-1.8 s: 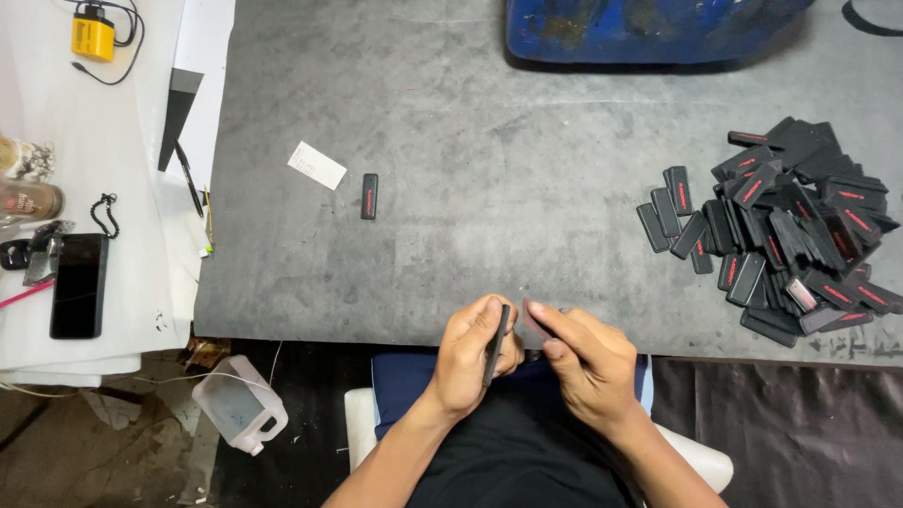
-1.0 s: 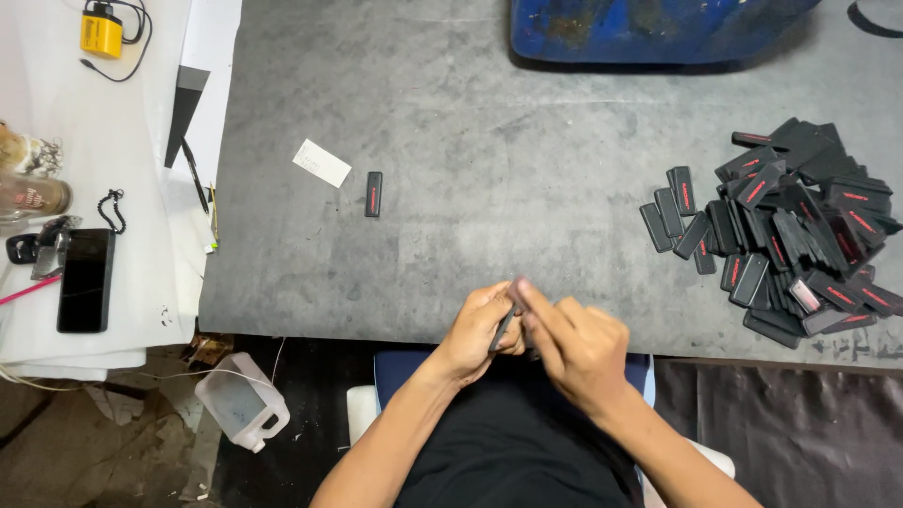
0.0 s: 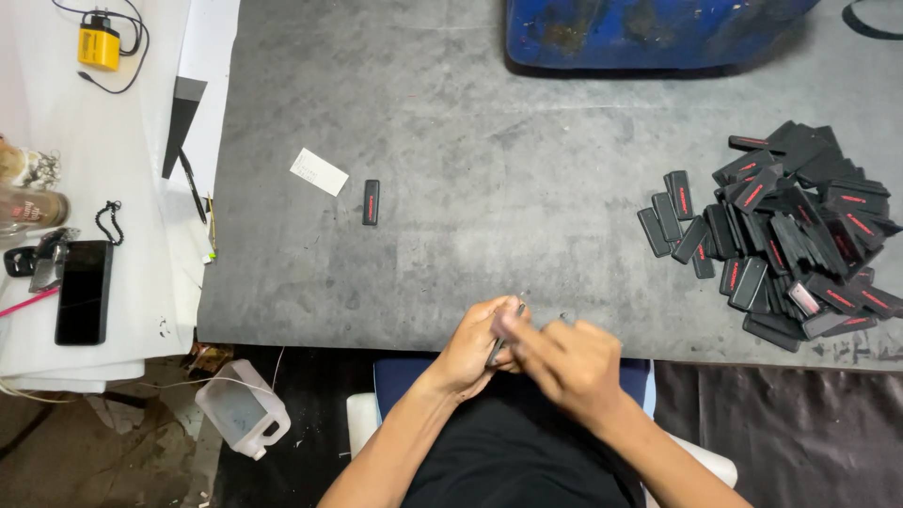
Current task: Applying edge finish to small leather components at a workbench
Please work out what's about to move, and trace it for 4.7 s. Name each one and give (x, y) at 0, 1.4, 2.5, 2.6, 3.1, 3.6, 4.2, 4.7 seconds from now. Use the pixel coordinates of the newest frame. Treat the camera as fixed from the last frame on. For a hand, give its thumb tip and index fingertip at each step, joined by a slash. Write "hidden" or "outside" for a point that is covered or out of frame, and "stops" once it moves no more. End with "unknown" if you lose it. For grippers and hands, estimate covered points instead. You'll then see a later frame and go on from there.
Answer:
brown sandpaper strip: (504, 329) (514, 321) (524, 314) (500, 347) (546, 300) (494, 358) (512, 326) (494, 368)
black leather tag with red logo: (501, 343) (504, 342) (506, 347) (517, 328) (514, 337) (513, 331) (504, 350) (514, 334)
left hand: (517, 296)/(511, 336) (520, 296)/(519, 331) (525, 310)/(522, 332) (521, 298)/(517, 335) (522, 299)/(529, 327) (516, 303)/(519, 335) stops
right hand: (521, 344)/(509, 319) (530, 339)/(523, 310) (541, 328)/(529, 300) (515, 368)/(506, 341) (559, 319)/(549, 292) (515, 377)/(500, 351) (531, 348)/(521, 321) (516, 390)/(499, 361)

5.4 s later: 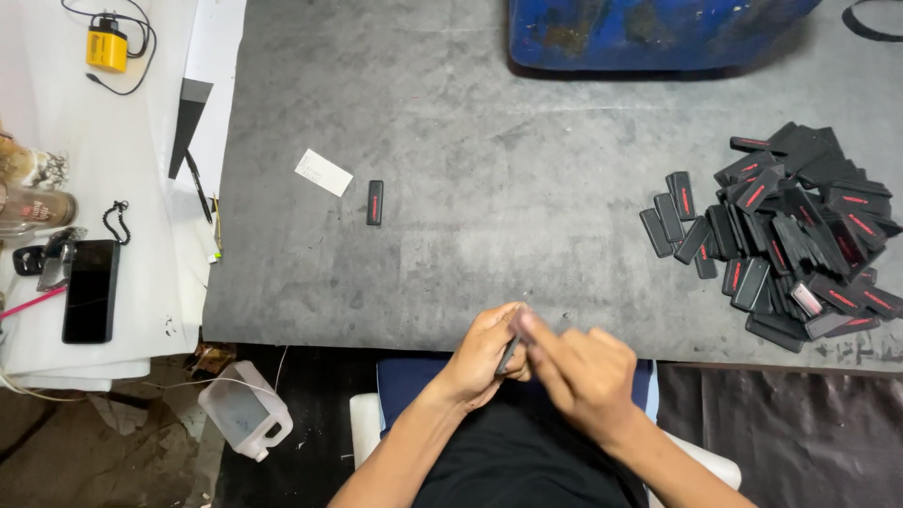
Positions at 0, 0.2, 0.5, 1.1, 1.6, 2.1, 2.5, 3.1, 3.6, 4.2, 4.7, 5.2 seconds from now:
brown sandpaper strip: (522, 325) (527, 315) (576, 295) (577, 327) (565, 285) (618, 276) (587, 314) (570, 349) (543, 320) (587, 340) (589, 347) (587, 330)
black leather tag with red logo: (508, 351) (510, 351) (509, 345) (505, 341) (510, 356) (493, 344) (496, 339) (511, 337) (509, 333) (499, 328) (526, 334) (521, 340)
left hand: (522, 305)/(522, 339) (523, 308)/(527, 336) (517, 304)/(524, 334) (515, 302)/(522, 336) (534, 316)/(526, 356) (515, 320)/(513, 342) (489, 294)/(504, 327) (526, 345)/(521, 333) (518, 329)/(517, 324) (484, 306)/(496, 311) (526, 340)/(530, 330) (520, 332)/(528, 331)
right hand: (538, 348)/(530, 316) (543, 333)/(532, 306) (587, 307)/(574, 282) (593, 353)/(575, 303) (514, 333)/(557, 247) (600, 277)/(595, 291) (568, 313)/(562, 328) (536, 350)/(540, 341) (549, 338)/(541, 311) (557, 349)/(570, 301) (555, 349)/(566, 338) (607, 341)/(585, 298)

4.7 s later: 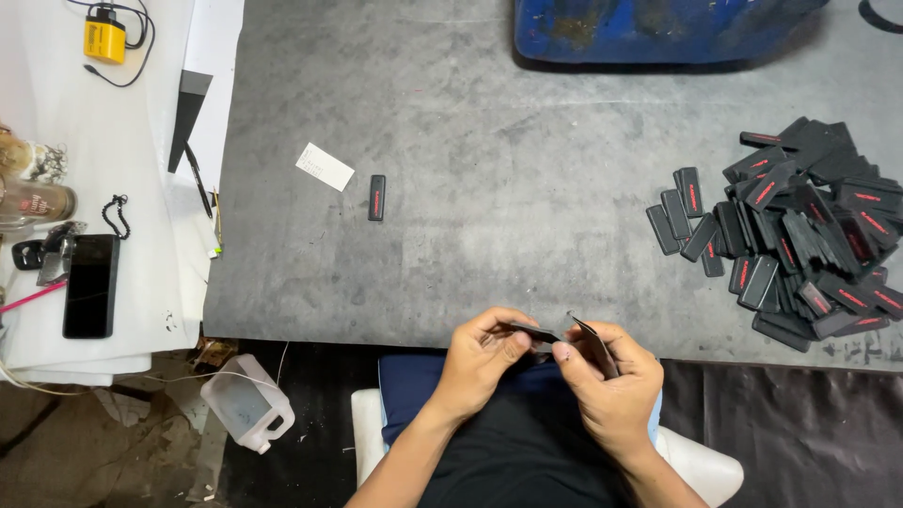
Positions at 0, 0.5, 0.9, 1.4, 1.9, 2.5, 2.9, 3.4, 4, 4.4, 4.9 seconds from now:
brown sandpaper strip: (594, 346) (593, 329) (547, 328) (551, 324) (559, 308) (541, 311) (546, 300) (570, 303) (523, 314) (515, 390) (575, 328)
black leather tag with red logo: (531, 332) (525, 338) (534, 344) (521, 333) (506, 321) (506, 322) (507, 321) (491, 326) (496, 345) (479, 327) (369, 191)
left hand: (531, 339)/(534, 328) (524, 330)/(533, 329) (543, 348)/(546, 339) (530, 332)/(532, 328) (511, 313)/(513, 311) (511, 313)/(511, 309) (509, 316)/(513, 312) (503, 320)/(499, 311) (493, 313)/(511, 328) (475, 298)/(490, 319) (377, 202)/(365, 174)
right hand: (560, 347)/(571, 337) (613, 341)/(591, 296) (565, 348)/(550, 317) (566, 337)/(553, 312) (570, 336)/(564, 301) (549, 336)/(542, 309) (552, 316)/(545, 293) (577, 320)/(572, 288) (538, 342)/(526, 308) (536, 415)/(520, 374) (577, 338)/(574, 311)

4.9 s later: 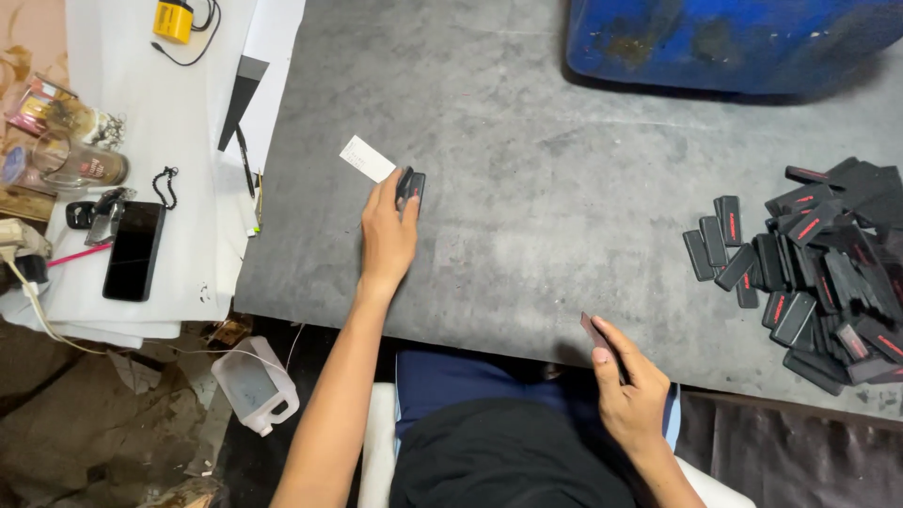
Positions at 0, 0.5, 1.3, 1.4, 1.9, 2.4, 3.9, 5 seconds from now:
brown sandpaper strip: (600, 340) (667, 318) (719, 269) (696, 295) (610, 319) (539, 352) (568, 312) (561, 327)
black leather tag with red logo: (713, 240) (713, 240) (709, 240) (666, 264) (563, 313) (565, 319) (556, 338) (552, 343)
left hand: (411, 199)/(402, 171) (431, 228)/(417, 204) (523, 274)/(532, 264) (552, 277)/(559, 263) (553, 285)/(545, 327) (555, 298)/(549, 341) (554, 305)/(548, 345) (555, 308)/(548, 348)
right hand: (601, 351)/(600, 323) (673, 332)/(667, 302) (690, 263)/(703, 260) (663, 288)/(674, 287) (617, 338)/(606, 302) (555, 373)/(542, 348) (585, 330)/(575, 304) (571, 351)/(565, 322)

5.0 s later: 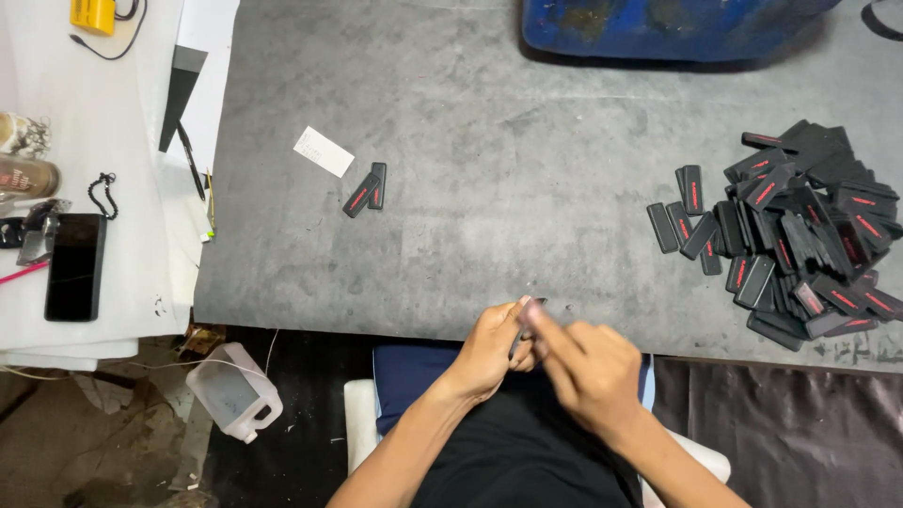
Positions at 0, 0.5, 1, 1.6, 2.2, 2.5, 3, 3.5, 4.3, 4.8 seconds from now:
brown sandpaper strip: (532, 315) (534, 311) (537, 306) (515, 337) (505, 349) (525, 321) (575, 325) (553, 339) (517, 342) (513, 352)
black leather tag with red logo: (518, 336) (519, 334) (519, 333) (530, 315) (525, 319) (516, 338) (512, 334) (514, 341) (515, 333) (521, 328)
right hand: (544, 339)/(535, 310) (546, 327)/(538, 299) (553, 323)/(541, 297) (529, 360)/(517, 333) (523, 367)/(508, 344) (543, 342)/(531, 318) (594, 315)/(572, 311) (536, 348)/(540, 305) (528, 357)/(519, 336) (524, 368)/(512, 345)

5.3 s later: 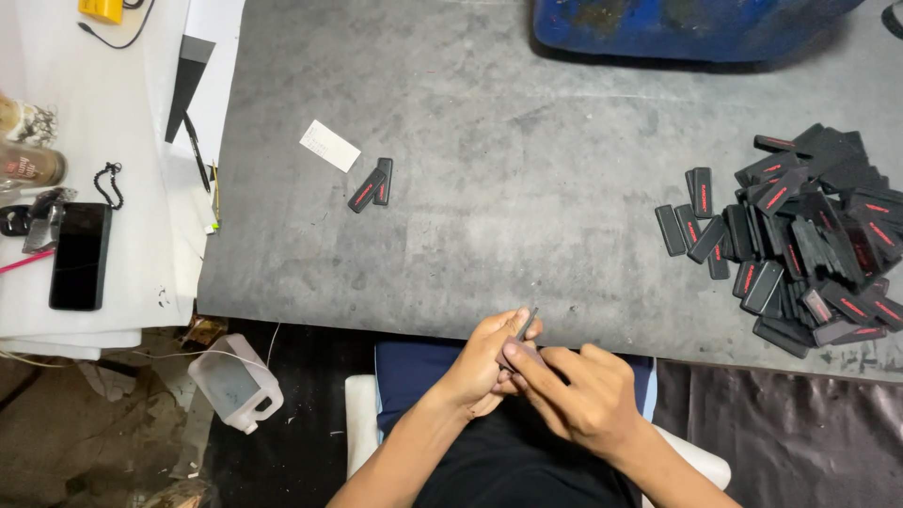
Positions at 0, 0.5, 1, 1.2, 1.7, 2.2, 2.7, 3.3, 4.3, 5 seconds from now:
brown sandpaper strip: (512, 357) (513, 362) (578, 286) (582, 300) (573, 320) (542, 327) (579, 339) (564, 345) (547, 332) (547, 329)
black leather tag with red logo: (525, 329) (532, 334) (524, 346) (516, 342) (514, 309) (528, 333) (524, 310) (508, 315) (526, 333) (532, 335)
left hand: (527, 309)/(532, 340) (532, 310)/(521, 346) (530, 309)/(534, 345) (523, 303)/(530, 340) (529, 315)/(524, 304) (523, 321)/(538, 313) (522, 319)/(532, 295) (539, 314)/(533, 303) (537, 327)/(546, 324) (539, 331)/(547, 327)
right hand: (521, 373)/(512, 347) (528, 381)/(517, 356) (585, 299)/(581, 277) (588, 315)/(580, 287) (577, 332)/(567, 304) (550, 341)/(550, 314) (597, 317)/(567, 311) (578, 327)/(560, 305) (556, 345)/(549, 318) (557, 348)/(549, 317)

